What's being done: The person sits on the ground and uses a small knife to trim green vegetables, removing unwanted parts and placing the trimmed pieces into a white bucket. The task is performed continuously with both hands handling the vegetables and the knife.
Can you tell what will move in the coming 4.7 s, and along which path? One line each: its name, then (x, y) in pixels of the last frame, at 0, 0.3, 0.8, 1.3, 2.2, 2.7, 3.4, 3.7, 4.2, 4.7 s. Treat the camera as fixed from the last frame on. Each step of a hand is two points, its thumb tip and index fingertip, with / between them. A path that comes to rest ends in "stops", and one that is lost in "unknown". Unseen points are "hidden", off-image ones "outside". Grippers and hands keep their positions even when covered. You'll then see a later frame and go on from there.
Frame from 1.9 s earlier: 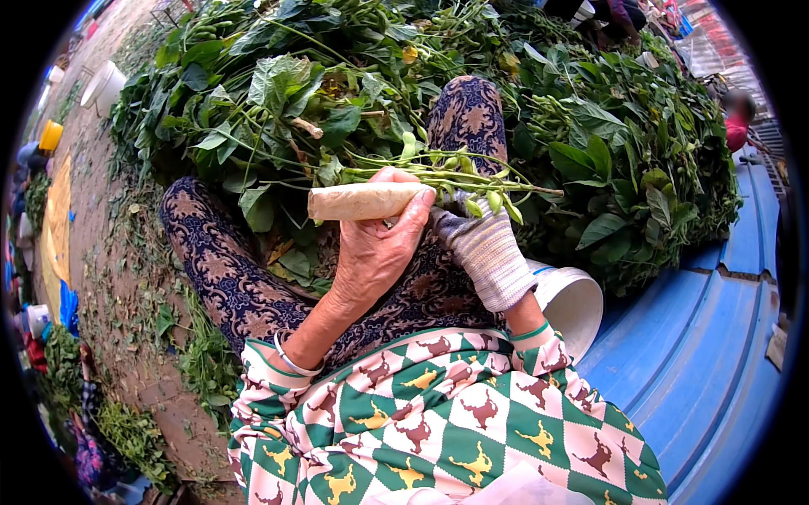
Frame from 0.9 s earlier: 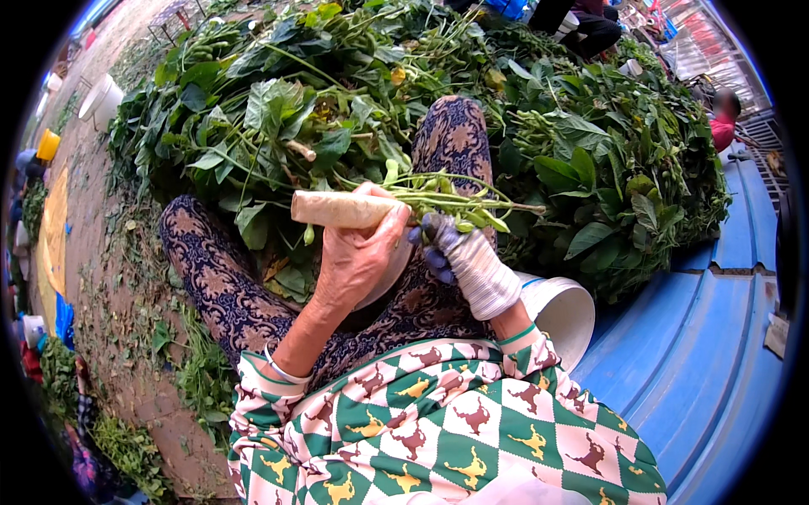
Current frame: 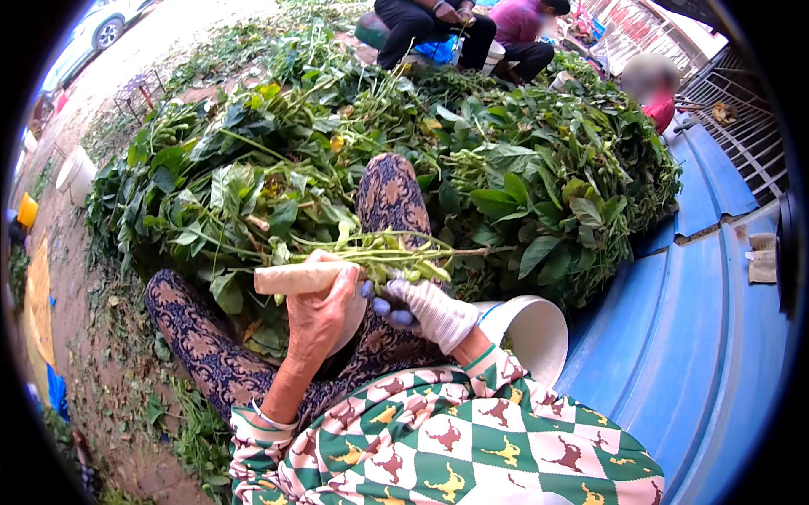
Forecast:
small knife with a thick pale handle: (307, 278) (277, 270) (275, 275) (329, 284) (308, 273) (207, 297) (75, 313) hidden hidden (84, 272)
long soybean stalk with green pods and leaves: (389, 258) (384, 240) (382, 241) (384, 235) (385, 237) (356, 239) (144, 235) (68, 388) (154, 495) (205, 437)
left hand: (352, 272)/(348, 270) (332, 259)/(330, 256) (327, 264)/(331, 261) (385, 288)/(381, 281) (366, 272)/(364, 269) (269, 278)/(265, 267) (113, 282)/(102, 249) unknown
right hand: (383, 282)/(366, 287) (427, 273)/(411, 287) (401, 270)/(390, 259) (408, 284)/(401, 284) (399, 292)/(382, 293) (411, 276)/(393, 290) (381, 259)/(359, 267) (357, 258)/(342, 274) (346, 265)/(329, 275) (357, 265)/(341, 271)

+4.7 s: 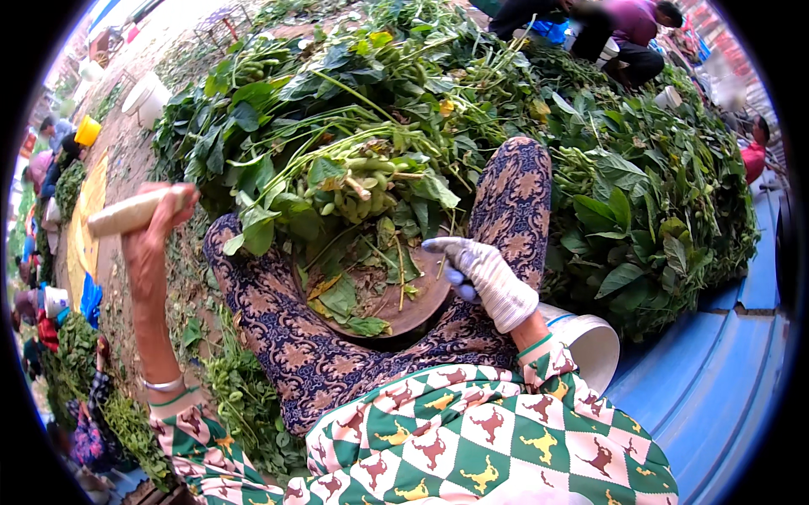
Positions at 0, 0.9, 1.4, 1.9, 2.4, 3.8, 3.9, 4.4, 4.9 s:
small knife with a thick pale handle: (139, 211) (318, 47) (264, 244) (288, 264) (329, 251) (337, 244) (339, 245) (407, 203) (450, 203)
thin soybean sprig with a few pods: hidden (365, 117) (367, 233) (376, 231) (391, 219) (405, 244) (406, 246) (418, 252) (434, 245)
left hand: (175, 200)/(175, 193) (364, 73)/(356, 71) (324, 239)/(328, 238) (356, 251)/(354, 245) (393, 241)/(390, 232) (395, 245)/(391, 246) (394, 246)/(391, 246) (451, 225)/(445, 215) (468, 205)/(460, 199)
right hand: (451, 248)/(431, 248) (450, 240)/(424, 250) (447, 222)/(426, 210) (397, 245)/(394, 233) (415, 250)/(408, 250) (428, 256)/(411, 271) (430, 256)/(409, 271) (417, 262)/(407, 270) (429, 261)/(420, 272)

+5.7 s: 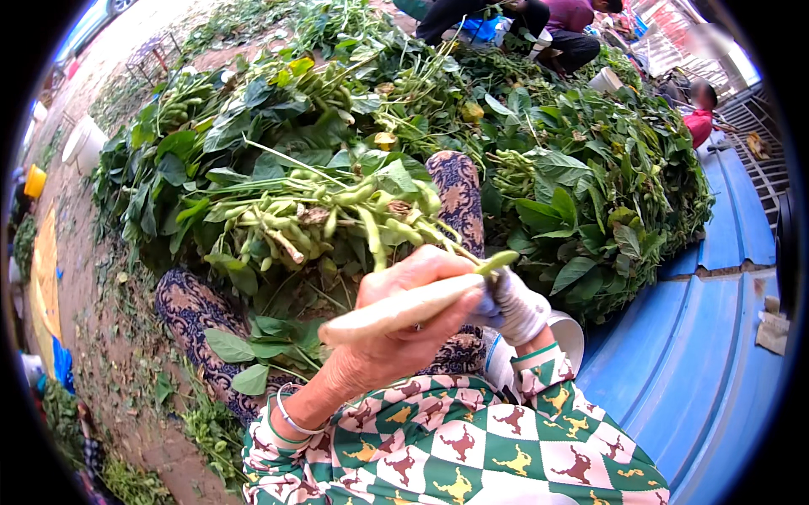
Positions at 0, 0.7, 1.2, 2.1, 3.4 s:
small knife with a thick pale handle: (402, 309) (430, 343) (443, 334) (369, 270) (410, 301)
thin soybean sprig with a few pods: (461, 275) (461, 304) (468, 284) (445, 280) (446, 279)
left hand: (475, 296)/(473, 283) (460, 324)/(464, 309) (467, 309)/(471, 294) (432, 266)/(431, 260) (450, 288)/(448, 285)
right hand: (507, 267)/(472, 299) (490, 277)/(483, 298) (494, 286)/(477, 296) (460, 300)/(445, 305) (441, 296)/(442, 299)

